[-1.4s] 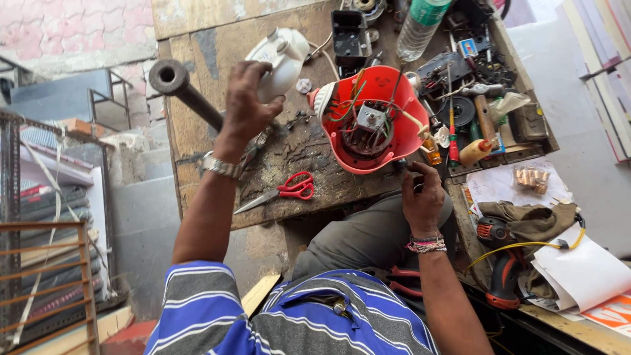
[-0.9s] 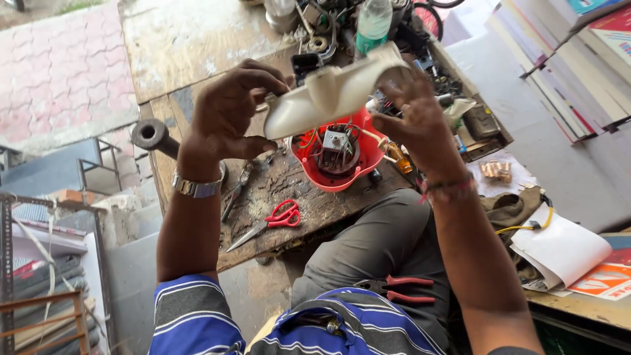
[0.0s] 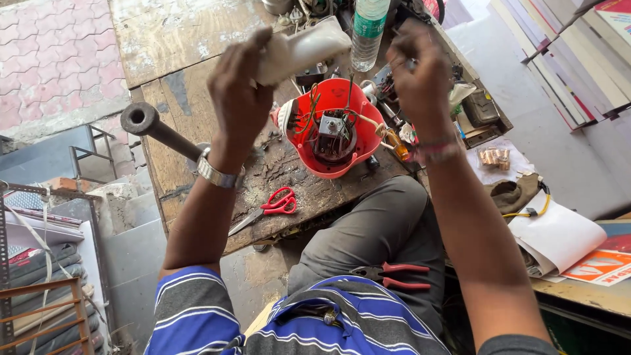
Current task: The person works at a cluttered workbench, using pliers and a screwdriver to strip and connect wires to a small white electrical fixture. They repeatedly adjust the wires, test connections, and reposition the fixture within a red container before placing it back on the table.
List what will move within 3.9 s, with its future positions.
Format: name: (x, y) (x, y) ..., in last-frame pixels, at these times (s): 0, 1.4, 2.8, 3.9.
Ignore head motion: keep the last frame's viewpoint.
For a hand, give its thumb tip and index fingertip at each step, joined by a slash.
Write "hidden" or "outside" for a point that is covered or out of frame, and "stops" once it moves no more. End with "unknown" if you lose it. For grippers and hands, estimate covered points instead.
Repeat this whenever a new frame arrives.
white plastic vented base cover: (301, 51) (311, 51) (316, 63) (329, 53)
thin dark wire: (350, 92) (354, 91) (354, 96) (362, 97)
left hand: (277, 56)/(269, 29) (282, 68)/(275, 45) (293, 73)/(290, 50) (295, 69)/(301, 37)
right hand: (388, 46)/(393, 35) (349, 65)/(345, 63) (348, 70)/(344, 65) (355, 88)/(353, 82)

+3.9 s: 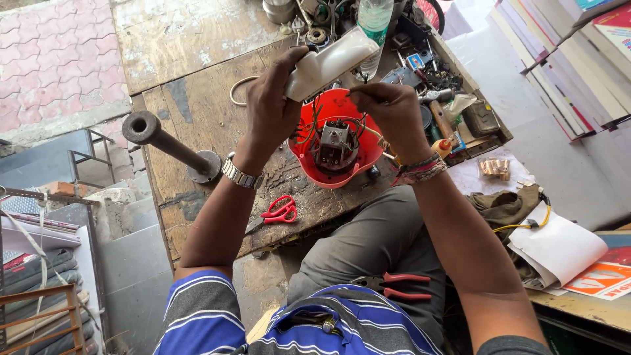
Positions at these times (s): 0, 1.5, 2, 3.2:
white plastic vented base cover: (331, 63) (344, 78) (342, 99) (340, 125)
left hand: (297, 78)/(304, 48) (312, 80)/(322, 59) (328, 97)/(330, 79) (286, 107)/(303, 99)
right hand: (356, 97)/(354, 92) (366, 87)/(367, 87) (381, 125)/(382, 80) (364, 165)/(373, 143)

